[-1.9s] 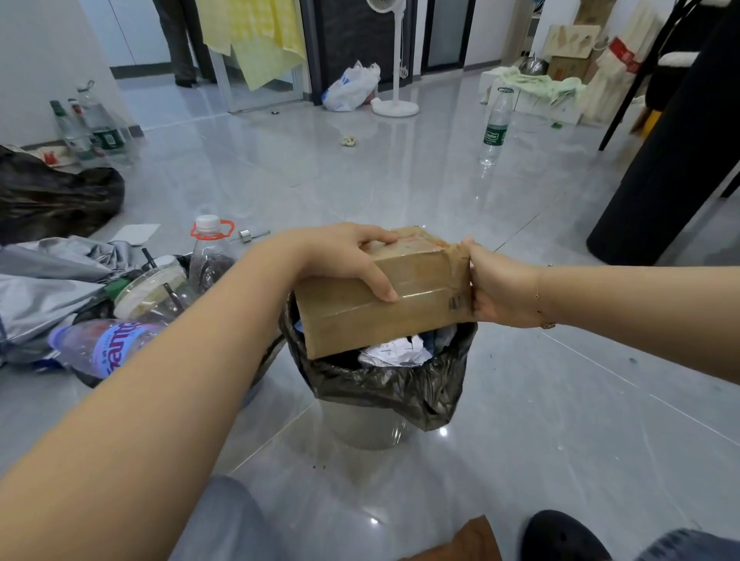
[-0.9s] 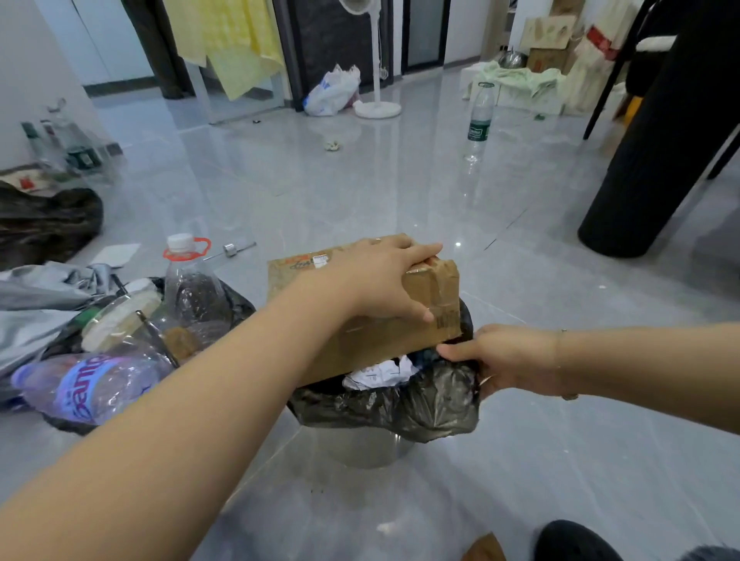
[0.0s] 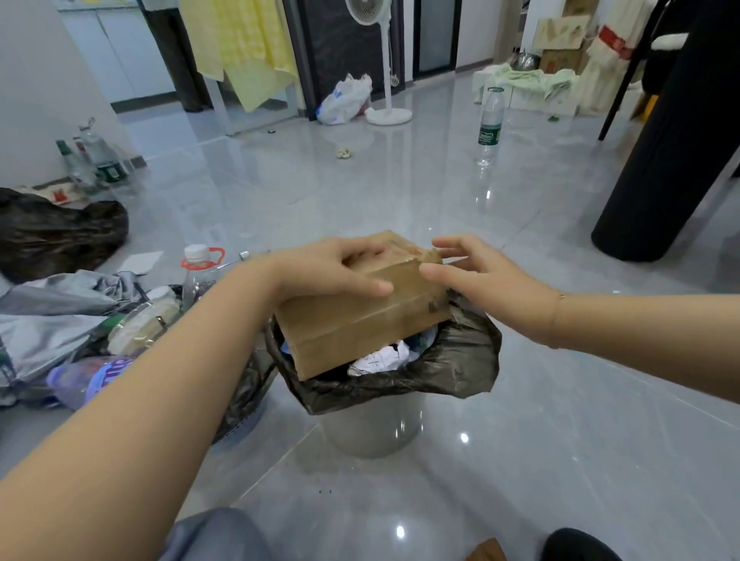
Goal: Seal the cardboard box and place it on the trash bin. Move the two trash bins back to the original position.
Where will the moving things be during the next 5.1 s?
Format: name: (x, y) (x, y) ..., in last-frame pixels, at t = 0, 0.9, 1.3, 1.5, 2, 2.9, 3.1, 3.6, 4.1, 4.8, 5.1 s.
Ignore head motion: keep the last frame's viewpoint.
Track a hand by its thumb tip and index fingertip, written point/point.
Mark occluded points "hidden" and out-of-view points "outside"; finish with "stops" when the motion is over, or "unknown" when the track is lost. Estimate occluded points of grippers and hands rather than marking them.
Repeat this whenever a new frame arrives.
brown cardboard box: (361, 303) (368, 282) (370, 285) (371, 284) (399, 290) (450, 280) (451, 281) (448, 274) (452, 258) (421, 242) (421, 242)
grey trash bin with black liner: (376, 396) (376, 396) (376, 396) (376, 396) (404, 398) (435, 380) (436, 380) (437, 375) (488, 379) stops
black-lined bin full of bottles: (197, 364) (197, 364) (197, 364) (197, 364) (197, 364) (197, 364) (197, 364) (197, 364) (197, 364) (199, 360) (204, 330)
left hand: (396, 286)/(392, 247) (377, 330)/(331, 277) (378, 349)/(330, 288) (378, 356)/(333, 289) (349, 333)/(365, 302) (400, 350)/(386, 287) (401, 341)/(390, 294) (396, 343)/(370, 303) (331, 333)/(329, 308) (245, 382)/(234, 344) (244, 384)/(250, 359)
right hand: (420, 262)/(428, 242) (369, 260)/(388, 237) (375, 285)/(395, 258) (374, 284)/(394, 256) (378, 301)/(379, 255) (434, 333)/(425, 301) (440, 343)/(429, 306) (439, 340)/(408, 298) (377, 322)/(354, 310) (274, 312)/(276, 310) (257, 308)/(253, 315)

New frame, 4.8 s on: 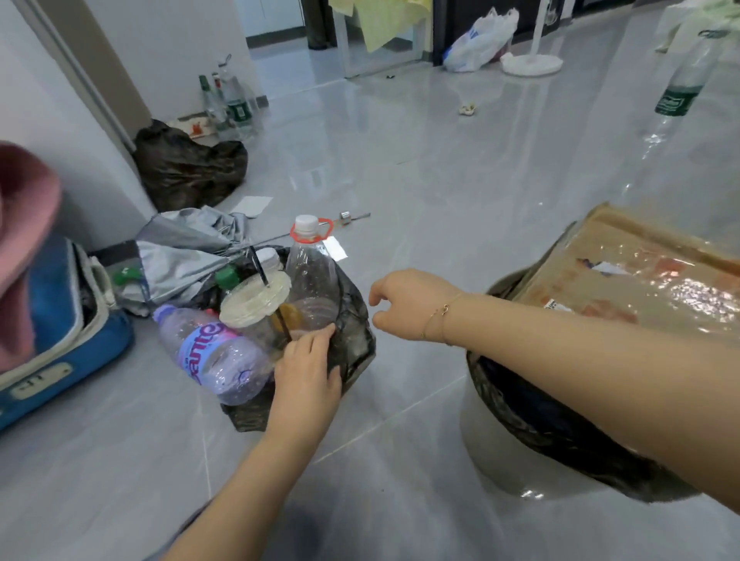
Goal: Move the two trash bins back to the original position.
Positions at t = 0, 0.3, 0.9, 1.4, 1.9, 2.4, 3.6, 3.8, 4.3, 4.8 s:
black-lined bin full of bottles: (295, 335) (307, 312) (292, 319) (291, 304) (289, 289) (309, 278) (309, 278) (309, 278) (309, 278) (335, 324)
plastic bottle with purple label: (213, 353) (213, 353) (219, 346) (233, 307) (235, 327) (288, 376) (239, 260) (240, 294) (276, 331) (274, 338)
left hand: (334, 370)/(330, 326) (335, 377)/(344, 350) (222, 321)/(180, 336) (211, 297)/(214, 302) (224, 309)/(211, 323) (281, 364)/(293, 377) (234, 226)/(200, 236) (237, 268)/(206, 269) (285, 295)/(258, 299) (291, 407)/(280, 419)
right hand: (379, 310)/(380, 304) (364, 305)/(357, 308) (271, 332)/(262, 337) (282, 357)/(282, 349) (308, 407)/(305, 398) (395, 470)/(398, 448) (281, 346)/(293, 353) (337, 368)/(337, 373) (351, 369)/(362, 383) (482, 409)/(483, 451)

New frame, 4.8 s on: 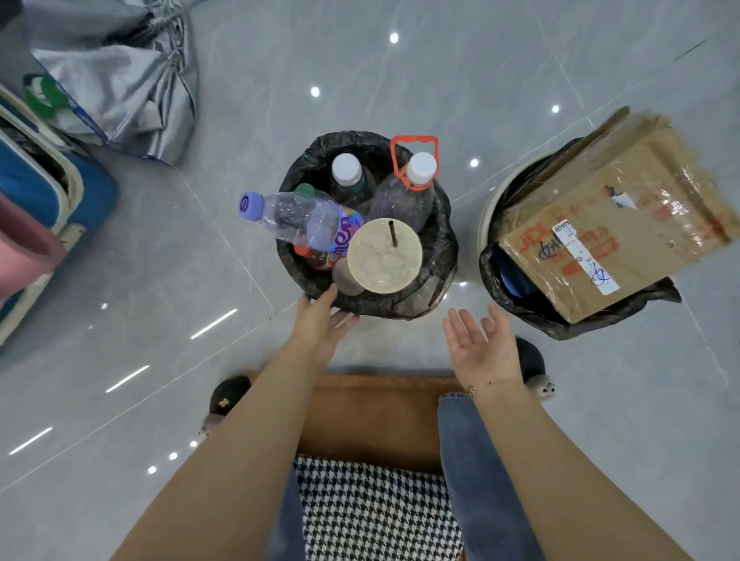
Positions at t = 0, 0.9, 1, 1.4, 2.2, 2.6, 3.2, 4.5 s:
brown cardboard box: (613, 220) (713, 307) outside outside outside outside outside outside
grey trash bin with black liner: (553, 252) (565, 307) (584, 335) (687, 423) outside outside outside outside
black-lined bin full of bottles: (368, 226) (457, 224) (504, 219) outside outside outside outside outside
plastic bottle with purple label: (303, 221) (333, 182) (373, 171) (703, 148) outside outside outside outside
left hand: (340, 287)/(326, 283) (402, 299)/(409, 290) (434, 299)/(433, 287) (716, 301)/(738, 295) outside outside outside outside
right hand: (483, 302)/(474, 309) (546, 333)/(525, 320) (581, 352)/(556, 333) outside/(724, 414) outside outside outside outside

